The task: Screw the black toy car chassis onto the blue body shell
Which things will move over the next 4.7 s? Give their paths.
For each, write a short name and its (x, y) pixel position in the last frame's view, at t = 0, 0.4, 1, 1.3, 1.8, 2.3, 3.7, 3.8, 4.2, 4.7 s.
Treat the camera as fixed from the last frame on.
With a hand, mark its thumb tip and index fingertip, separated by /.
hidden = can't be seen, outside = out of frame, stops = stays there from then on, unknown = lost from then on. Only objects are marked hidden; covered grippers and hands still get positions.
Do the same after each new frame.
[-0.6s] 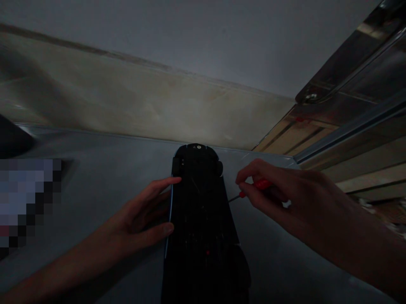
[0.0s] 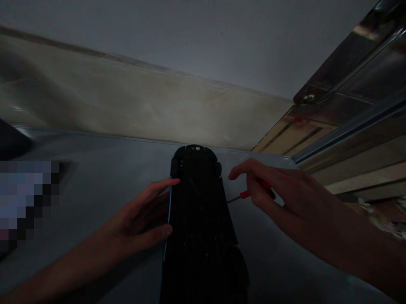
red-handled screwdriver: (250, 192) (249, 188) (242, 183) (249, 185) (236, 182) (239, 187) stops
left hand: (174, 224)/(182, 184) (173, 223)/(181, 183) (175, 224)/(179, 174) stops
right hand: (248, 184)/(228, 184) (243, 180)/(228, 182) (240, 178)/(226, 171) (242, 176)/(232, 173) (231, 182)/(229, 180) (235, 184)/(231, 181) stops

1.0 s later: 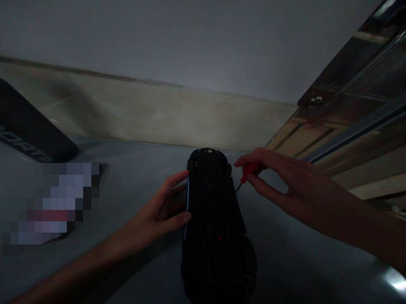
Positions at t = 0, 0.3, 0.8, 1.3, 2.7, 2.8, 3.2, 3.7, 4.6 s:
red-handled screwdriver: (246, 174) (256, 182) (245, 182) (249, 185) stops
right hand: (247, 174)/(234, 169) (250, 175)/(241, 172) (240, 182)/(238, 180) (244, 183)/(240, 180) stops

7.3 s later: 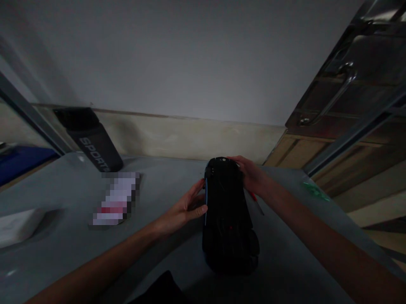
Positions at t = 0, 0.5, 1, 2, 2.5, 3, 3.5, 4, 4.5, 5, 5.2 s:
black toy car chassis: (228, 214) (229, 212) (227, 214) (256, 209) (264, 210) (270, 210) (269, 213) (271, 212) (271, 211) (270, 210) (272, 207)
blue toy car body shell: (206, 201) (205, 201) (205, 200) (223, 218) (226, 216) (225, 217) (225, 216) (223, 209) (226, 205) stops
right hand: (227, 159)/(222, 163) (231, 155)/(224, 157) (228, 160)/(220, 158) (248, 190)/(243, 182) unknown

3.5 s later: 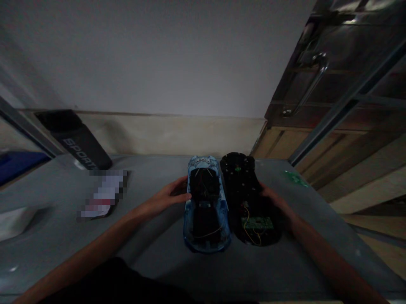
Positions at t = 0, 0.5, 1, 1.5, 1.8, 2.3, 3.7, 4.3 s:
blue toy car body shell: (206, 204) (204, 198) (204, 194) (203, 194) (204, 193) (205, 187) (203, 194) (201, 188)
left hand: (194, 195)/(198, 178) (192, 193)/(191, 170) (188, 195)/(189, 166) (188, 194)/(188, 167) (188, 197)/(187, 165) (188, 201)/(184, 160) (204, 198)/(198, 172) (201, 190)/(199, 164)

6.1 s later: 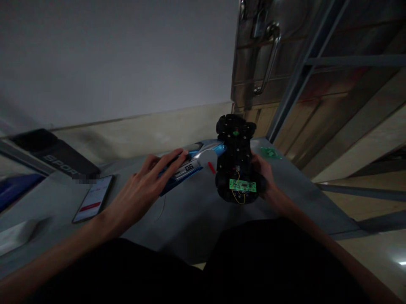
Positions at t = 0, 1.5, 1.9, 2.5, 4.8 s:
black toy car chassis: (238, 160) hidden (226, 174) stops
blue toy car body shell: (188, 165) (156, 185) stops
left hand: (155, 181)/(186, 152) (158, 182)/(152, 173) (137, 182)/(143, 179) (146, 236)/(158, 224) (122, 244)/(139, 240)

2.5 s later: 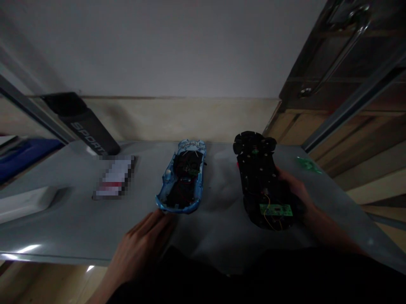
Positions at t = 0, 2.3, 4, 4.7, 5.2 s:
left hand: (166, 227)/(177, 216) (143, 231)/(158, 230) (158, 184)/(158, 189) (151, 176)/(153, 180) (179, 193)/(177, 201)

